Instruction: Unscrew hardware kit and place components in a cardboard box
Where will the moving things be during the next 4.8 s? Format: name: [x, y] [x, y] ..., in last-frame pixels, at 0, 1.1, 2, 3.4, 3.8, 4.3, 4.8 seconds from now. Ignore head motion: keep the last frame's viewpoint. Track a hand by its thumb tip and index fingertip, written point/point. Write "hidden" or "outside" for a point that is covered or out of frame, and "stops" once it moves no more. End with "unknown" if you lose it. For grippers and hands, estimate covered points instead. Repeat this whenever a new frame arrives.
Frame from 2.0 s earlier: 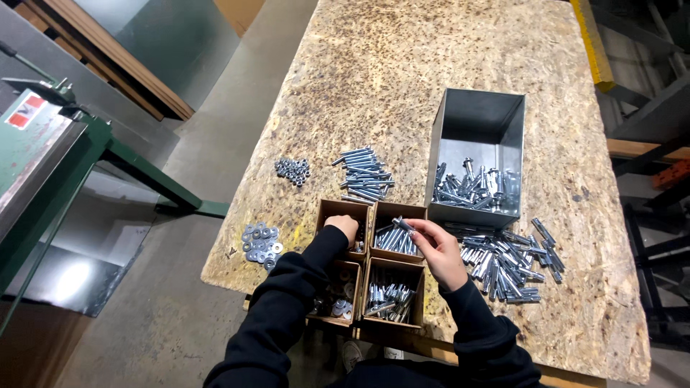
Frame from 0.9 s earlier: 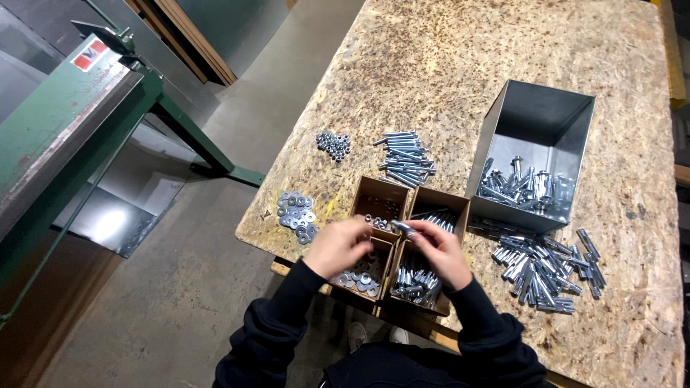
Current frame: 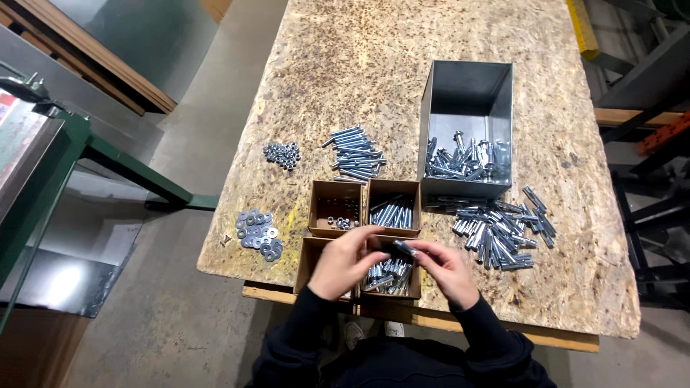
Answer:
steel bolt: [408, 249] [435, 240] hidden hidden hidden hidden hidden
left hand: [380, 249]/[380, 233] [392, 259]/[392, 252] [409, 180]/[403, 175] [357, 217]/[356, 215] [394, 184]/[394, 182] [404, 169]/[403, 168] [389, 183]/[388, 181]
right hand: [416, 251]/[409, 240] [443, 244]/[439, 234] [459, 231]/[465, 212] [499, 227]/[502, 214] [500, 167]/[501, 157] [454, 139]/[464, 135] [461, 138]/[464, 136]

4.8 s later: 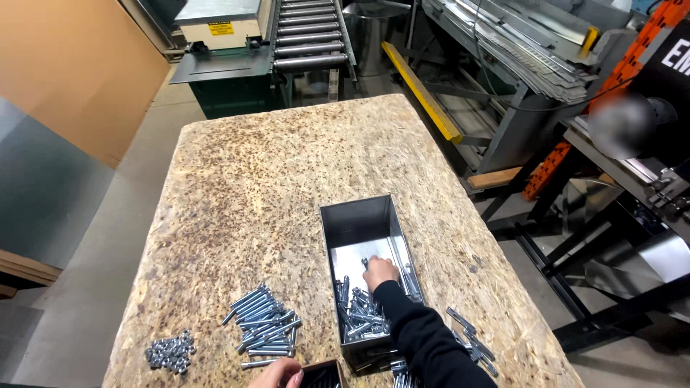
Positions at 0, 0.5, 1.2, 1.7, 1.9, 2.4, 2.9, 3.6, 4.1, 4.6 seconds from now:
steel bolt: [367, 265] [375, 273] outside outside outside outside outside outside outside outside
metal anchor sleeve: [368, 267] [377, 276] outside outside outside outside outside outside outside outside
flat steel washer: [364, 261] [371, 265] outside outside outside outside outside outside outside outside
small hex nut: hidden [370, 262] outside outside outside outside outside outside outside outside
left hand: [301, 374]/[300, 370] outside outside outside outside outside outside outside outside outside
right hand: [370, 273]/[374, 268] [374, 283]/[374, 274] outside outside outside outside outside outside outside outside

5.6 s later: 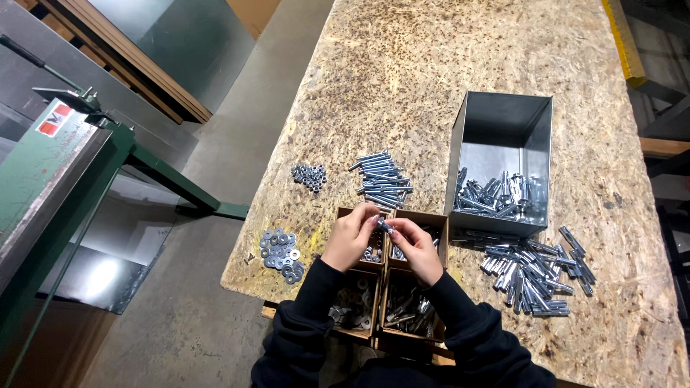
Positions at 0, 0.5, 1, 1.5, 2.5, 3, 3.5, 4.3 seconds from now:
steel bolt: [386, 226] [391, 224] [421, 233] [398, 248] [410, 270] [419, 272] [444, 266] [461, 262]
metal anchor sleeve: [389, 228] [394, 226] [424, 235] [401, 249] [408, 269] [415, 269] [406, 250] hidden
flat steel washer: [382, 223] [388, 222] [418, 229] [394, 244] hidden hidden hidden hidden
left hand: [376, 217]/[379, 211] [364, 214]/[358, 225] [365, 241]/[364, 240] [377, 261]/[382, 229] [352, 305]/[353, 296] [379, 276]/[379, 262] [393, 238]/[398, 240] [449, 274]/[450, 265]
right hand: [391, 229]/[384, 220] [396, 232]/[392, 219] [427, 240]/[424, 228] [407, 251]/[400, 238] [417, 272]/[409, 258] [428, 276]/[422, 261] [456, 269]/[450, 263] [469, 280]/[465, 262]

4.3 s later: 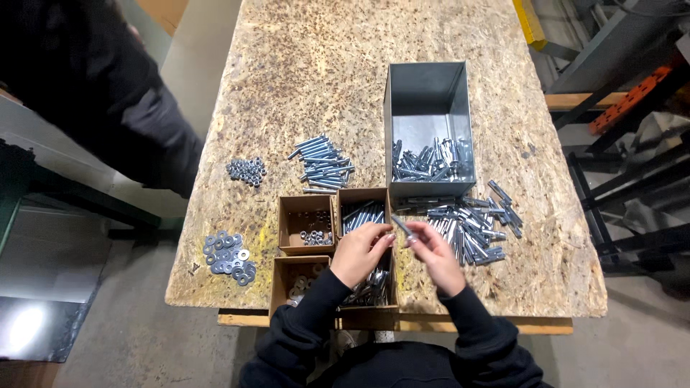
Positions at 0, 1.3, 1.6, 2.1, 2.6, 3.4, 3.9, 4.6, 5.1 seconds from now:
bolt with sleeve and washer: hidden hidden hidden hidden [427, 152] [350, 199] [335, 210] [331, 216] [328, 217]
small hex nut: hidden hidden hidden hidden hidden [341, 195] [324, 207] [319, 214] [314, 215]
left hand: [391, 239]/[392, 231] [365, 208]/[355, 213] [322, 216]/[327, 216] [298, 227]/[304, 222] [301, 221]/[308, 222] [330, 202]/[329, 192] [310, 197]/[311, 234] [316, 206]/[314, 212] [304, 203]/[310, 212]
right hand: [411, 242]/[405, 225] [439, 211]/[443, 196] [444, 164]/[445, 156] [429, 152]/[417, 153] [427, 155]/[424, 152] [364, 209]/[353, 198] [343, 216]/[332, 208] [343, 222]/[333, 214] [341, 222]/[331, 216]

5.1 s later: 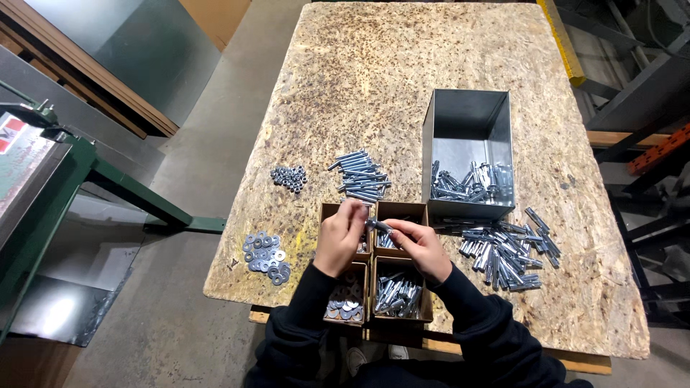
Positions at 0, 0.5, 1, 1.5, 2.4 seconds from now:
bolt with sleeve and washer: [379, 225] [381, 228] [381, 225] [384, 223] [403, 215]
left hand: [361, 209]/[362, 219] [370, 207]/[361, 235] [375, 210]/[362, 225] [376, 204]/[362, 223] [348, 237]/[345, 233]
right hand: [390, 232]/[381, 225] [390, 232]/[381, 224] [388, 230]/[381, 220] [391, 228]/[383, 219] [411, 219]/[405, 207]

